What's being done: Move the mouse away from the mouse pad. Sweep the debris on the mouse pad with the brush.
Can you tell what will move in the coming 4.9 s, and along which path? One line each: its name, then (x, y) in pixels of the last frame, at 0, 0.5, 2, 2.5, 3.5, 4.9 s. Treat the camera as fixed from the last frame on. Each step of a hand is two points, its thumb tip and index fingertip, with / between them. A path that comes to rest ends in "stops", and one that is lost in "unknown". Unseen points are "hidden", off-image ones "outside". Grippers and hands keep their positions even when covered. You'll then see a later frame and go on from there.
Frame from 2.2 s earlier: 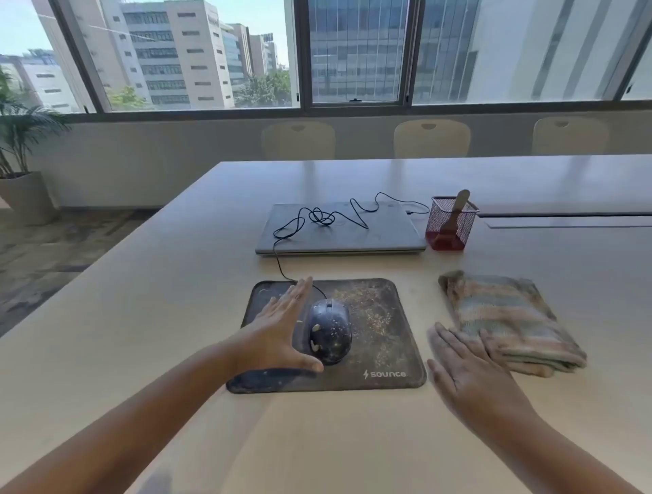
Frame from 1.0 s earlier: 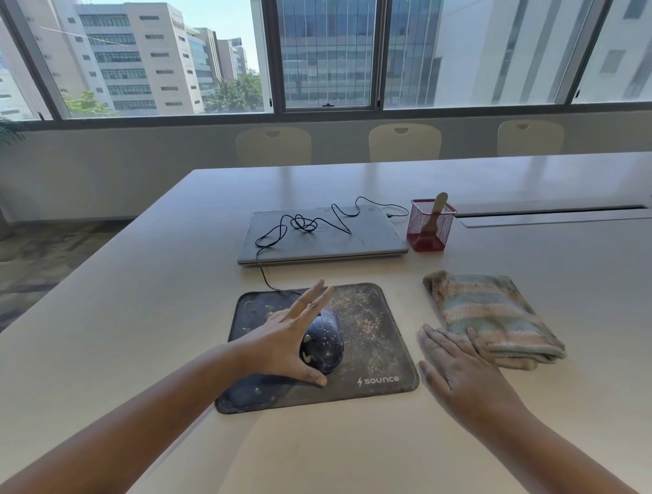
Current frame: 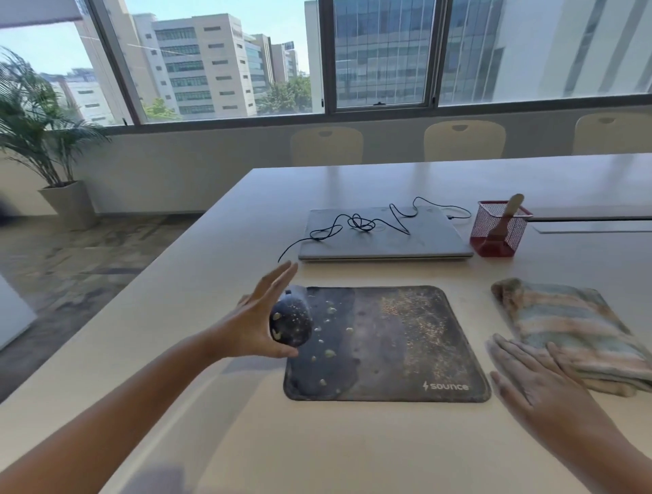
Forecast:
black wired computer mouse: (290, 319) (253, 324) stops
wooden-handled paint brush: (504, 222) (504, 222) (504, 222) (504, 222) (504, 222) (509, 177)
left hand: (300, 354)/(298, 264) (257, 361)/(257, 276) (361, 322)/(338, 273) (407, 345)/(392, 307) stops
right hand: (494, 366)/(486, 329) (498, 374)/(484, 334) (483, 373)/(480, 335) (489, 377)/(482, 333) (515, 214)/(534, 201) (516, 161)/(514, 167)

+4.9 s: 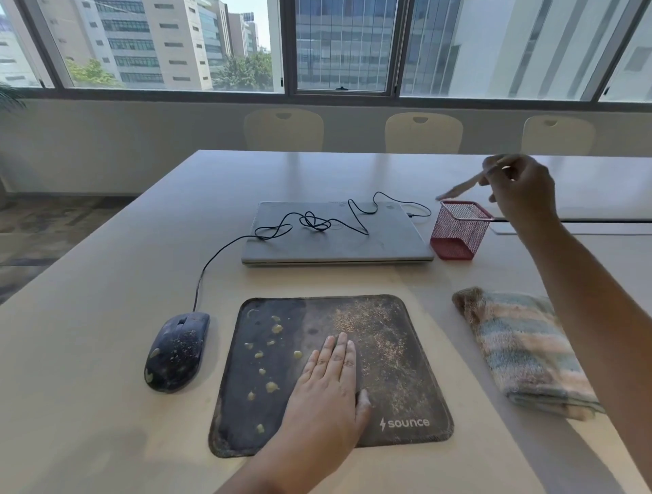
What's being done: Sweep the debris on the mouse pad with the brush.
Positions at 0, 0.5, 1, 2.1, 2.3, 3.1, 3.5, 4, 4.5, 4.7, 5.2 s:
wooden-handled paint brush: (477, 179) (389, 261) (389, 276) (387, 280) (353, 290) (374, 288) (390, 278) (408, 274) (417, 276) (380, 270) (372, 270)
left hand: (362, 375)/(350, 325) (359, 372)/(346, 321) (352, 369)/(335, 321) (377, 385)/(369, 328) (395, 399)/(393, 337) (390, 376)/(364, 347) (360, 352)/(335, 301) (356, 326)/(342, 295) (350, 330)/(341, 304) stops
right hand: (486, 162)/(482, 168) (412, 241)/(403, 244) (395, 247)/(400, 263) (385, 250)/(390, 261) (358, 261)/(361, 271) (387, 262)/(377, 271) (400, 242)/(396, 250) (411, 241)/(410, 245) (421, 243)/(429, 249) (387, 251)/(381, 249) (380, 264)/(363, 259)

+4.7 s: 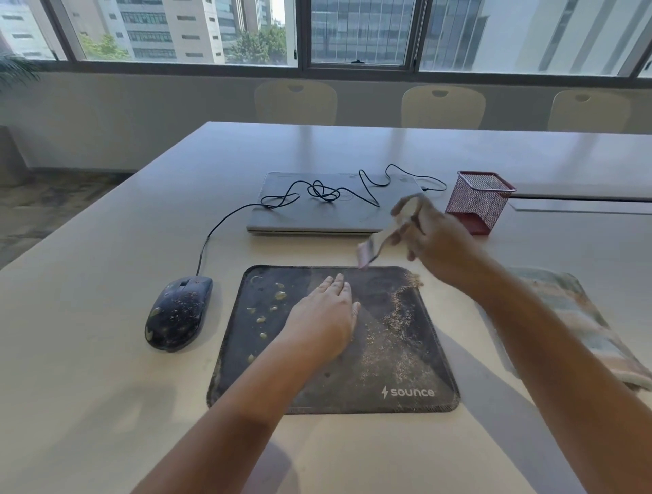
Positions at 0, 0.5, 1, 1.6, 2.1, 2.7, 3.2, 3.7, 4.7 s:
wooden-handled paint brush: (389, 233) (381, 233) (407, 243) (421, 248) (418, 249) (420, 251) (415, 234) (412, 239) (428, 254)
right hand: (398, 214)/(391, 213) (390, 228)/(372, 223) (406, 230)/(399, 236) (418, 227)/(411, 236) (416, 224)/(404, 235) (417, 227)/(414, 239) (413, 210)/(409, 216) (410, 216)/(412, 226) (424, 224)/(430, 241)

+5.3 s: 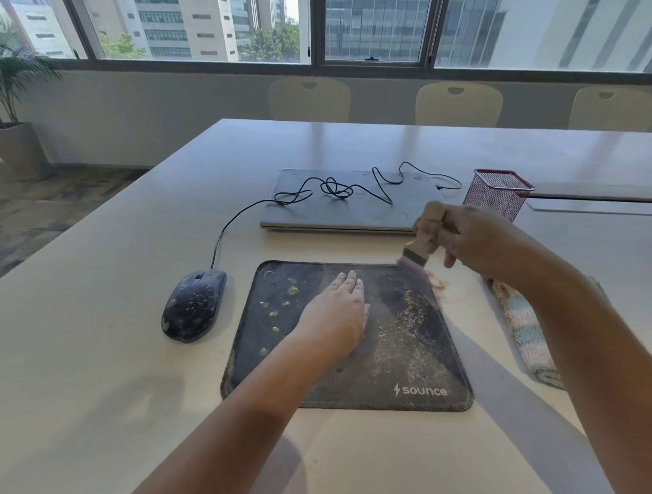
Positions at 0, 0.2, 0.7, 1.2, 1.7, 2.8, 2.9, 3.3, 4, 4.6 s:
wooden-handled paint brush: (423, 240) (408, 254) (412, 252) (415, 248) (430, 252) (380, 238) (379, 250) (381, 265) (391, 291) (423, 302)
left hand: (366, 298)/(358, 268) (365, 297)/(359, 268) (364, 297)/(358, 268) (362, 297)/(358, 269) (363, 296)/(359, 268) (337, 264)/(337, 232) (338, 273)/(341, 243) (325, 291)/(344, 278) (339, 294)/(365, 272) (339, 291)/(365, 271)
right hand: (416, 223)/(412, 236) (402, 239)/(399, 251) (403, 226)/(411, 249) (411, 227)/(419, 246) (421, 231)/(432, 253) (379, 223)/(382, 239) (376, 229)/(382, 246) (375, 244)/(386, 265) (399, 273)/(396, 284) (425, 273)/(416, 290)

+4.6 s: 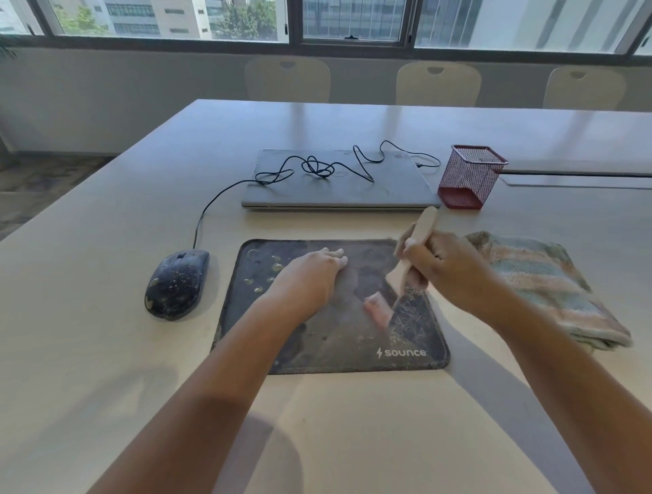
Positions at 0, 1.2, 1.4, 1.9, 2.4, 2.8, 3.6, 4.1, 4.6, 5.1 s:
wooden-handled paint brush: (402, 269) (415, 300) (444, 285) (463, 294) (451, 285) (455, 227) (445, 247) (453, 248) (455, 246) (449, 233)
left hand: (323, 265)/(347, 246) (348, 271)/(346, 244) stops
right hand: (404, 241)/(396, 258) (416, 271)/(410, 293) (433, 259)/(428, 285) (450, 262)/(456, 290) (436, 251)/(447, 276) (455, 214)/(447, 225) (447, 218)/(439, 242) (459, 208)/(448, 241) (458, 208)/(447, 237) (450, 213)/(443, 231)

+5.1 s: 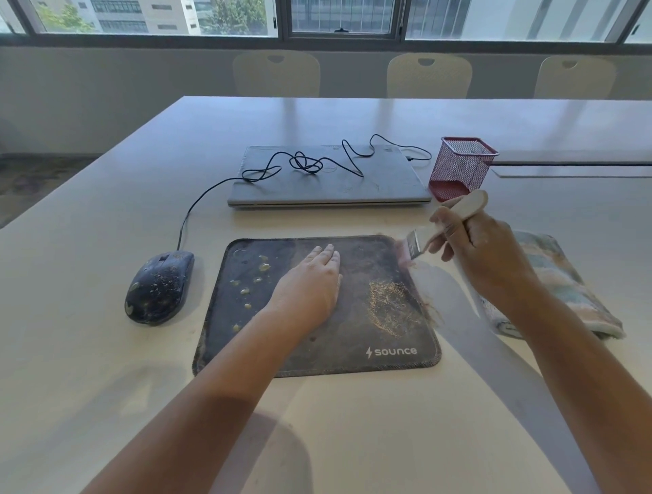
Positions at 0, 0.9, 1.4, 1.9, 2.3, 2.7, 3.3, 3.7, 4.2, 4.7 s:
wooden-handled paint brush: (438, 227) (418, 263) (428, 271) (434, 265) (436, 245) (421, 226) (434, 244) (440, 241) (438, 244) (448, 226)
right hand: (438, 206)/(432, 225) (422, 220)/(412, 254) (420, 226)/(419, 265) (424, 221)/(429, 255) (434, 216)/(433, 227) (420, 229)/(416, 223) (440, 213)/(433, 227) (441, 214)/(433, 228) (442, 214)/(432, 233) (450, 208)/(440, 222)

